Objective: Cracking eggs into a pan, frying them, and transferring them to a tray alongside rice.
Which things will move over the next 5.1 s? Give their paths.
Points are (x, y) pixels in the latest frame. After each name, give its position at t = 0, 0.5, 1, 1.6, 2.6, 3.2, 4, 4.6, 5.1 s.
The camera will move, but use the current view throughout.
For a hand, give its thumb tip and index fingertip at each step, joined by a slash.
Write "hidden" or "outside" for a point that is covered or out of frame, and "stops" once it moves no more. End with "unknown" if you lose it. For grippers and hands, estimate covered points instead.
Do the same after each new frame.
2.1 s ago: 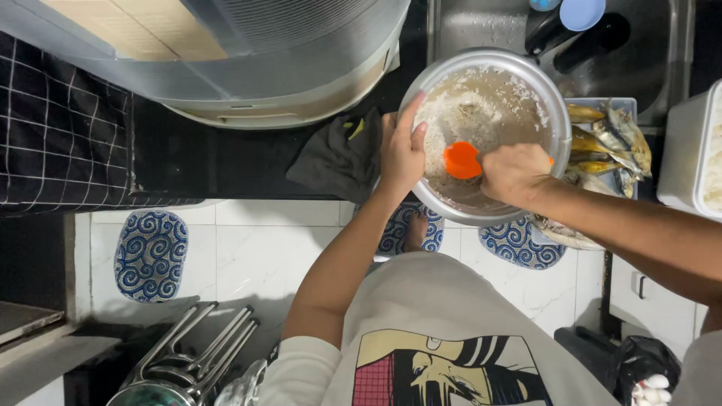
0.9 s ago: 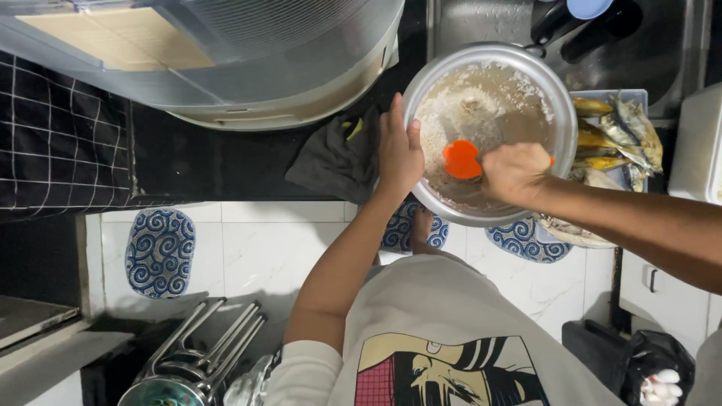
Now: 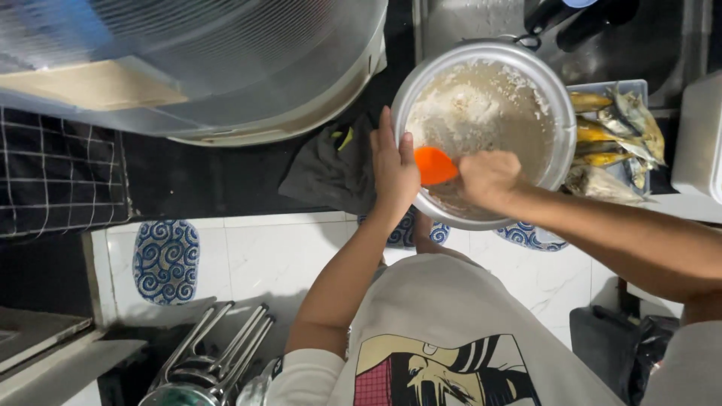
orange rice paddle: (451, 168) (479, 186) (467, 168) (470, 176) (466, 186) (465, 124) (454, 103) (441, 129) (441, 135)
left hand: (407, 135)/(385, 108) (407, 140)/(385, 111) (409, 145)/(388, 118) (403, 141)/(383, 114) (407, 141)/(387, 113) (405, 141)/(384, 114) (403, 131)/(384, 106) (406, 127)/(389, 102) (409, 121)/(392, 96)
right hand: (459, 184)/(471, 181) (486, 197)/(498, 198) (489, 181)/(498, 188) (485, 194)/(491, 201) (471, 187)/(475, 194) (477, 155)/(486, 147) (472, 122)/(465, 104) (450, 132)/(452, 136) (440, 140)/(453, 142)

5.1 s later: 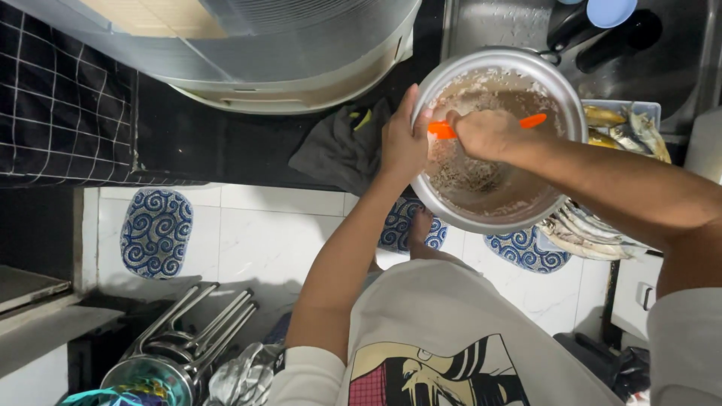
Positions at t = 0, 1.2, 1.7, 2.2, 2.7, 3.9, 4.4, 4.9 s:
orange rice paddle: (457, 129) (460, 140) (459, 129) (449, 139) (475, 113) (460, 142) (446, 158) (460, 153)
left hand: (428, 109)/(415, 83) (431, 114)/(421, 86) (425, 104)/(413, 79) (429, 100)/(416, 74) (425, 103)/(414, 76) (430, 100)/(421, 75) (434, 98)/(430, 73) (436, 102)/(430, 76)
right hand: (455, 133)/(466, 138) (466, 140)/(468, 142) (472, 137)/(468, 122) (454, 148)/(457, 141) (487, 114)/(492, 119) (467, 138)/(471, 141) (459, 169)/(457, 157) (472, 168)/(473, 150)

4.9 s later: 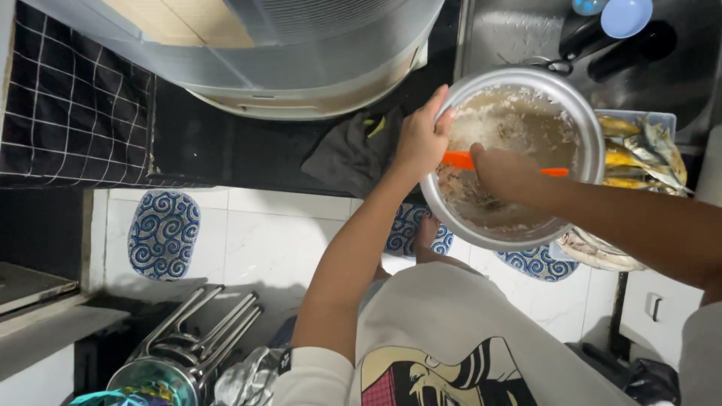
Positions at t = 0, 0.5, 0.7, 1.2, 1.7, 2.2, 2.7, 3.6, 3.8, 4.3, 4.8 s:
metal rice cooker pot: (511, 158) (504, 159) (508, 159) (511, 158) (515, 156) (510, 153) (503, 159) (504, 160) (503, 159) (501, 160) (511, 174)
orange rice paddle: (472, 162) (500, 148) (490, 135) (481, 165) (471, 180) (522, 113) (460, 157) (494, 171) (508, 140) (531, 118) (509, 140)
left hand: (450, 112)/(444, 86) (449, 107)/(447, 82) (452, 109)/(450, 84) (454, 109)/(450, 85) (456, 105)/(452, 83) (448, 107)/(444, 83) (449, 106)/(448, 82) (449, 106)/(448, 84) (447, 106)/(447, 84) (453, 106)/(451, 79) (474, 147)/(468, 111)
right hand: (484, 178)/(485, 160) (486, 170)/(504, 153) (497, 124)/(504, 131) (491, 172)/(496, 166) (477, 196)/(478, 181) (501, 136)/(540, 115) (469, 168)/(466, 160) (508, 170)/(505, 160) (515, 154)/(523, 152) (551, 130)/(549, 124) (520, 154)/(528, 137)

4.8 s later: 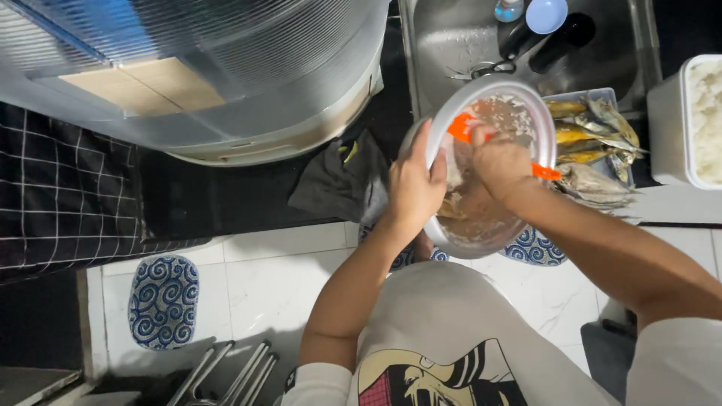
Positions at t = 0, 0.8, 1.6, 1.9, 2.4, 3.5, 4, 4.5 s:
metal rice cooker pot: (483, 165) (483, 149) (476, 148) (482, 153) (472, 145) (475, 150) (479, 144) (479, 143)
orange rice paddle: (476, 136) (468, 171) (471, 173) (466, 190) (469, 173) (489, 136) (468, 132) (464, 177)
left hand: (444, 148)/(431, 116) (427, 144)/(413, 118) (417, 146)/(403, 122) (426, 148)/(413, 122) (422, 146)/(409, 120) (419, 154)/(407, 130) (426, 151)/(410, 125) (425, 149)/(412, 123)
right hand: (489, 147)/(492, 130) (488, 184)/(488, 171) (490, 188)/(488, 176) (476, 198)/(477, 196) (470, 189)/(475, 176) (495, 151)/(504, 143) (476, 154)/(482, 130) (477, 184)/(474, 170)

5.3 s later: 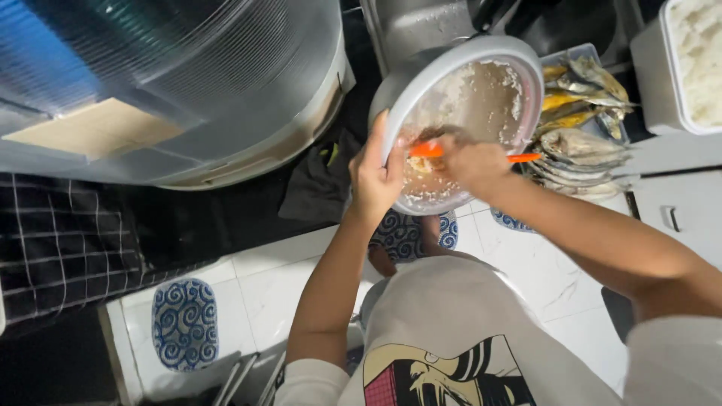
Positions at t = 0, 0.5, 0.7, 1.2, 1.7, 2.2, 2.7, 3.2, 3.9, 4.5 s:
metal rice cooker pot: (459, 123) (453, 117) (452, 118) (460, 133) (462, 147) (461, 155) (462, 145) (475, 157) (504, 155) (472, 137)
orange rice paddle: (443, 151) (436, 173) (434, 175) (466, 152) (463, 121) (457, 118) (441, 156) (481, 119) (463, 176) (475, 162)
left hand: (397, 141)/(386, 115) (414, 134)/(398, 108) (415, 119)/(395, 94) (395, 115)/(376, 98) (405, 145)/(382, 116) (407, 148)/(386, 114) (409, 124)/(385, 97) (396, 136)/(384, 109) (422, 142)/(400, 117) (374, 142)/(353, 129)
right hand: (446, 170)/(451, 145) (438, 199)/(447, 191) (436, 185)/(436, 178) (468, 156)/(462, 158) (461, 132)/(471, 115) (446, 126)/(459, 105) (434, 170)/(427, 144) (480, 142)/(480, 101) (478, 196)/(482, 186) (485, 164)/(471, 153)

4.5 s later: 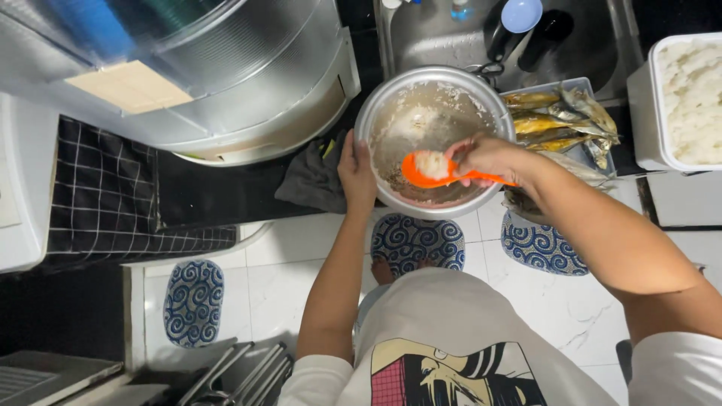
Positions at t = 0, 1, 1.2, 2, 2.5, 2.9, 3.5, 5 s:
metal rice cooker pot: (435, 142) (505, 167) (455, 116) (455, 116) (455, 116) (455, 116) (455, 116) hidden
orange rice paddle: (451, 171) outside outside outside outside outside outside (715, 100)
left hand: (361, 142)/(348, 130) (435, 153)/(440, 126) unknown
right hand: (459, 174)/(449, 164) outside outside outside outside outside outside outside

